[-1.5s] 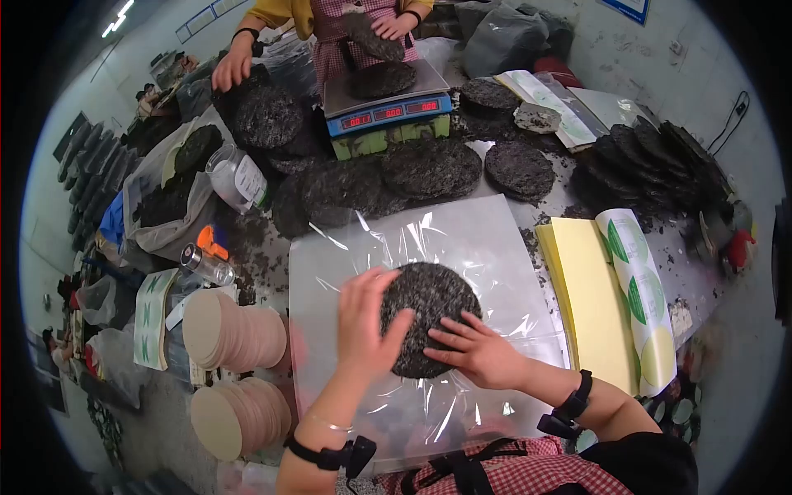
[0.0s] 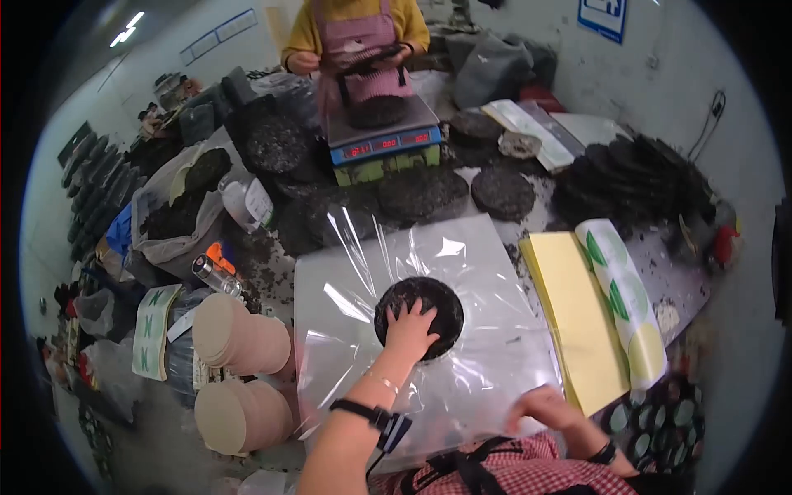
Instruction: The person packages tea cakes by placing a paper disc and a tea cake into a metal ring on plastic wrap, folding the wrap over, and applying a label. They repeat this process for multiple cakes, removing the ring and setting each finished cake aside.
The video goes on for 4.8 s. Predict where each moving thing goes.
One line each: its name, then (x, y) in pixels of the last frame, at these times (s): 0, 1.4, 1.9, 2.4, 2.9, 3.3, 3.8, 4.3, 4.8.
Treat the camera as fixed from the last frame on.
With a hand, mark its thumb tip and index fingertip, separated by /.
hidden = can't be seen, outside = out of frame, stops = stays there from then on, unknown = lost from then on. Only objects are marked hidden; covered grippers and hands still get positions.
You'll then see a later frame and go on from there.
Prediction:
clear plastic wrap sheet: (418, 334) (419, 293) (415, 306) (425, 319) (422, 322) (422, 328) (430, 331) (432, 298) (432, 328)
round green and white label: hidden hidden hidden hidden hidden (630, 294) (621, 288) (414, 320) (487, 289)
left hand: (435, 337)/(433, 309) (441, 315)/(424, 306) (411, 321)/(371, 270) (413, 328)/(416, 318) (426, 330)/(426, 299) (424, 336)/(425, 302) (427, 333)/(423, 302) (423, 328)/(428, 312) (428, 330)/(425, 303)
right hand: (523, 405)/(516, 421) (453, 300)/(487, 258) (420, 329)/(420, 297) (421, 338)/(421, 307) (436, 351)/(435, 331) (613, 311)/(616, 303) (627, 321)/(619, 299) (431, 351)/(434, 328) (505, 317)/(495, 297)

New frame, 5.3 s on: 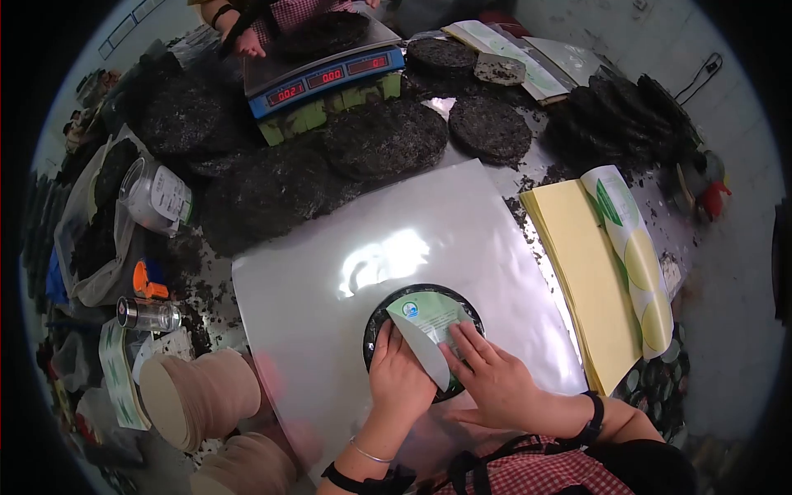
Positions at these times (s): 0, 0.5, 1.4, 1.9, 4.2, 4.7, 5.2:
dark round tea cake: (423, 343) (414, 359) (463, 374) hidden hidden hidden hidden
clear plastic wrap sheet: (423, 334) (413, 353) (463, 374) hidden hidden hidden hidden
metal ring mold: (423, 344) (423, 344) (602, 417) (637, 429) (443, 335) stops
round green and white label: (429, 334) (413, 359) (464, 373) hidden hidden hidden hidden
clear plastic wrap sheet: hidden hidden hidden (422, 336) (409, 325) stops
dark round tea cake: hidden hidden hidden (556, 145) (483, 116) (600, 200) (451, 338)
left hand: (440, 351)/(434, 322) (412, 424)/(395, 387) (486, 382)/(450, 362) (582, 381)/(569, 378) outside (477, 395)/(480, 374) (453, 374)/(416, 299)
right hand: (448, 403)/(449, 346) (399, 388)/(371, 353) (571, 426)/(550, 418) (620, 438)/(607, 422) (476, 150)/(465, 119) (585, 225)/(575, 191) (484, 389)/(463, 318)

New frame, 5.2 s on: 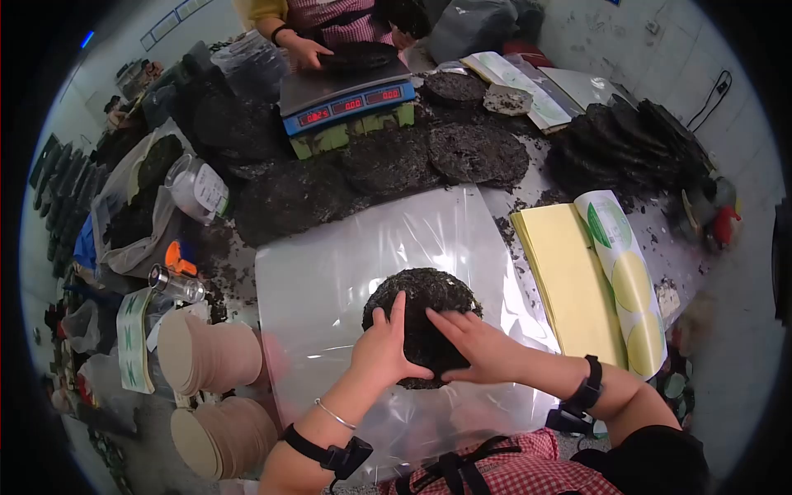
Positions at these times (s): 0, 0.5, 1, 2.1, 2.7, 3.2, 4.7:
clear plastic wrap sheet: (402, 334) (402, 334) (402, 334) (402, 334) (402, 334) (413, 324) (409, 310)
dark round tea cake: (474, 155) (474, 155) (472, 148) (416, 326) (421, 332) (418, 327) (411, 341)
left hand: (424, 362)/(397, 290) (415, 349)/(397, 302) (290, 328)/(296, 325) (447, 344)/(442, 300) (447, 334)/(442, 292) (453, 340)/(441, 290) (424, 309)/(417, 304)
right hand: (450, 379)/(434, 310) (428, 341)/(425, 290) (479, 181)/(463, 158) (454, 353)/(455, 337) (448, 366)/(448, 359) (529, 382)/(537, 400) (428, 328)/(420, 281)

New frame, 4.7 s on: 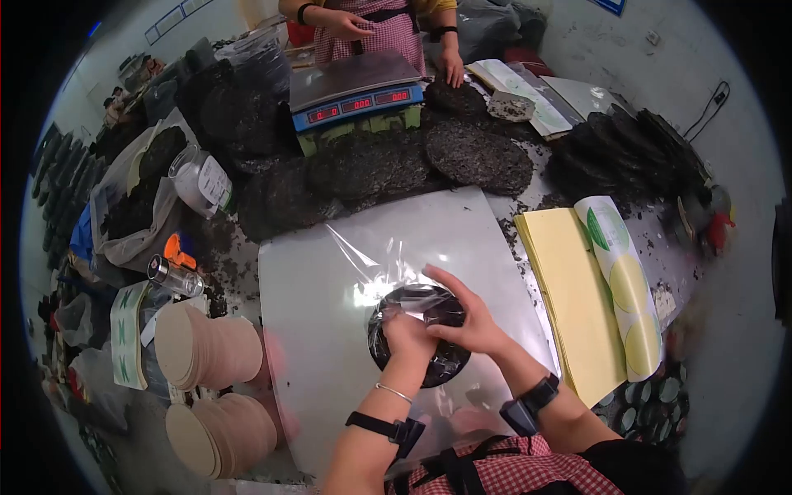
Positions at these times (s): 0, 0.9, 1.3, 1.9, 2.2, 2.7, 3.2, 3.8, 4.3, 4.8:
metal ring mold: (420, 335) (420, 335) (420, 335) (420, 335) (420, 335) (420, 335) (420, 335) (419, 388) (595, 464) (629, 440)
clear plastic wrap sheet: (411, 309) (418, 344) (417, 347) (409, 363) (415, 357) (420, 348) (431, 371) (425, 367) (462, 353) hidden
dark round tea cake: (420, 335) (421, 345) (423, 346) (431, 337) (422, 344) (420, 347) (417, 360) (420, 389) (482, 371) hidden
round green and white label: (605, 229) (605, 229) (605, 229) (608, 226) (692, 229) (418, 343) (410, 361) (417, 395) (487, 376) hidden
left hand: (429, 307)/(422, 302) (410, 353)/(414, 327) (423, 346)/(420, 311) (445, 336)/(435, 320) (422, 350)/(433, 327) (457, 382)/(445, 338) (421, 424)/(414, 393) (367, 352)/(370, 335) (469, 373)/(445, 348) (543, 394)/(532, 391)
right hand: (437, 323)/(430, 276) (424, 345)/(422, 322) (460, 301)/(468, 282) (589, 236)/(592, 226) (706, 248)/(700, 247) (433, 392)/(429, 345) (400, 362)/(382, 323) (470, 441)/(434, 434) (556, 465)/(540, 472) (644, 434)/(632, 418)

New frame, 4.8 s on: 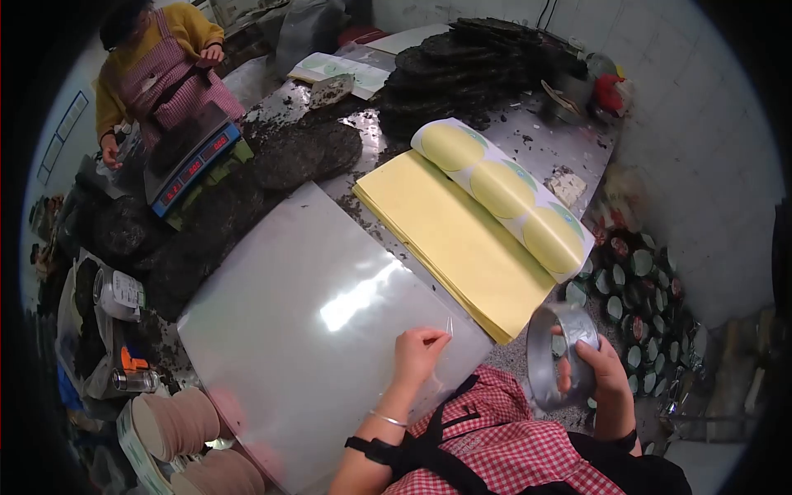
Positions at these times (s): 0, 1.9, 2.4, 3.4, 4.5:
metal ring mold: (562, 356) (292, 325) stops
dark round tea cake: hidden (281, 157) (284, 330) (298, 334) hidden
dark round tea cake: hidden hidden (254, 169) (275, 157) (255, 328)
left hand: (452, 340)/(439, 342) (199, 436)/(182, 425) (263, 375)/(231, 361) (330, 352)/(294, 300) (322, 329)/(304, 295)
right hand: (580, 343)/(558, 329) (289, 156)/(280, 144) (334, 367)/(293, 358) (313, 185)/(289, 171) (323, 346)/(314, 330)

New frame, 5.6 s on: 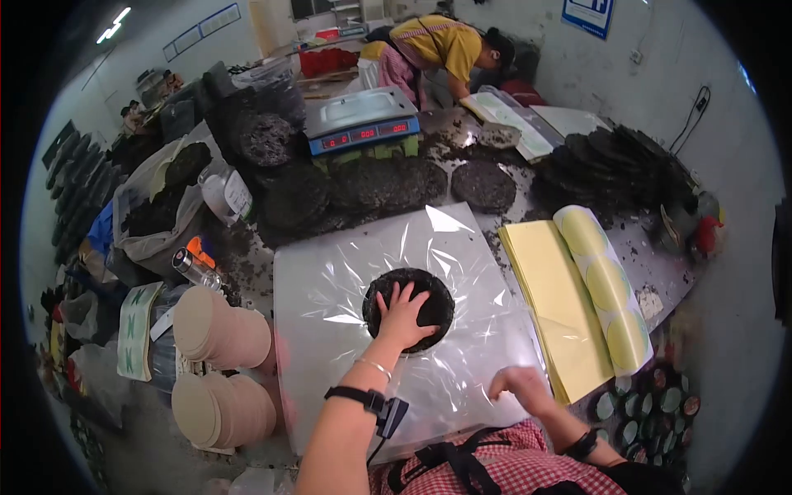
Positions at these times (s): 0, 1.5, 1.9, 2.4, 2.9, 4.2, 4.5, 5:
metal ring mold: (408, 311) (408, 311) (408, 311) (408, 311) (408, 311) (408, 311) (408, 311) (409, 331)
clear plastic wrap sheet: (406, 324) (407, 324) (426, 347) (400, 326) (373, 304) (422, 337) (426, 340) (418, 337)
dark round tea cake: (408, 311) (404, 278) (410, 266) (435, 296) (442, 311) (408, 280) (400, 277) (393, 320)
round green and white label: hidden hidden hidden hidden (635, 337) (415, 304) (410, 303) (402, 325)
yellow label backing sheet: (603, 287) (603, 287) (603, 287) (603, 287) (569, 287) (562, 293) stops
left hand: (434, 327)/(425, 294) (363, 312)/(330, 283) (409, 312)/(411, 295) (416, 321)/(413, 286) (408, 319)/(411, 288) (395, 301)/(418, 290) (420, 330)/(417, 309) (366, 299)/(376, 291)
right hand: (505, 376)/(496, 390) (400, 318)/(399, 292) (412, 321)/(415, 285) (453, 337)/(430, 308) (576, 381)/(588, 361) (430, 347)/(430, 300) (407, 309)/(397, 279) (399, 358)/(381, 327)

